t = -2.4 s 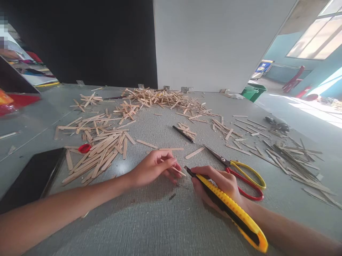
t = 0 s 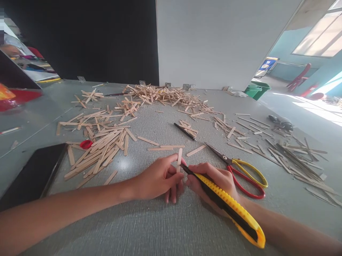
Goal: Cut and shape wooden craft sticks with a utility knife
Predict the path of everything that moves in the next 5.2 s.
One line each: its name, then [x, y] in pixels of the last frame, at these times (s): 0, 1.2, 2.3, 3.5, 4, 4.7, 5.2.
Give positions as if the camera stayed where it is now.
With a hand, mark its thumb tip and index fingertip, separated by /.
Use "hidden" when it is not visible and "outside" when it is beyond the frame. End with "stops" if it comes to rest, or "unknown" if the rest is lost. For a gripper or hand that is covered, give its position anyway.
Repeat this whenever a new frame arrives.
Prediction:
yellow utility knife: [226, 203] [223, 210] [221, 211] [231, 163] [231, 159] [238, 176] [230, 158]
left hand: [191, 174]/[187, 172] [190, 174]/[185, 171] [191, 169]/[187, 174] [187, 166]/[185, 169] [185, 166]/[189, 164] stops
right hand: [190, 179]/[192, 176] [186, 180]/[190, 184] [184, 183]/[183, 182] [196, 159]/[192, 163] [198, 157]/[192, 162] [196, 165]/[191, 168] [199, 156]/[191, 163]

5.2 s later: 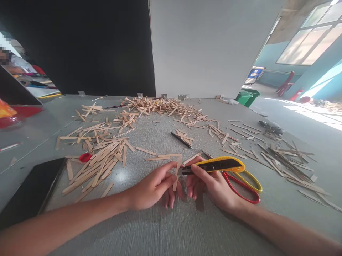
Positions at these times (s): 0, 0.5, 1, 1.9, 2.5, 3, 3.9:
yellow utility knife: [215, 166] [216, 176] [221, 180] [221, 183] [219, 177] [234, 210] [195, 238]
wooden craft stick: [177, 174] [176, 171] [176, 171] [175, 171] [176, 171] [174, 167] [186, 180]
left hand: [181, 175]/[185, 173] [180, 173]/[185, 169] [183, 175]/[182, 174] [183, 177]/[180, 177] [182, 174]/[179, 176] [179, 169]/[179, 170] [171, 174]/[164, 200]
right hand: [193, 164]/[187, 172] [192, 173]/[187, 175] [192, 173]/[186, 173] [189, 175]/[180, 172] [193, 173]/[183, 171] [194, 185]/[184, 175] [236, 181]/[241, 185]

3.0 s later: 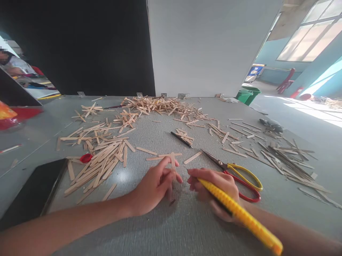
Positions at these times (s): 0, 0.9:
yellow utility knife: [234, 209] [195, 238]
wooden craft stick: [174, 166] [186, 180]
left hand: [179, 169]/[179, 170] [171, 174]/[164, 200]
right hand: [194, 185]/[184, 174] [236, 179]/[241, 183]

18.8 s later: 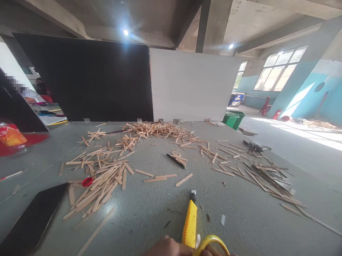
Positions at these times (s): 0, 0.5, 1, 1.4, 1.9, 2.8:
yellow utility knife: [190, 222] [190, 222] [190, 222] [190, 222] [190, 222] [190, 232]
wooden craft stick: hidden [180, 210] [175, 195] [172, 184] [171, 182] [161, 165]

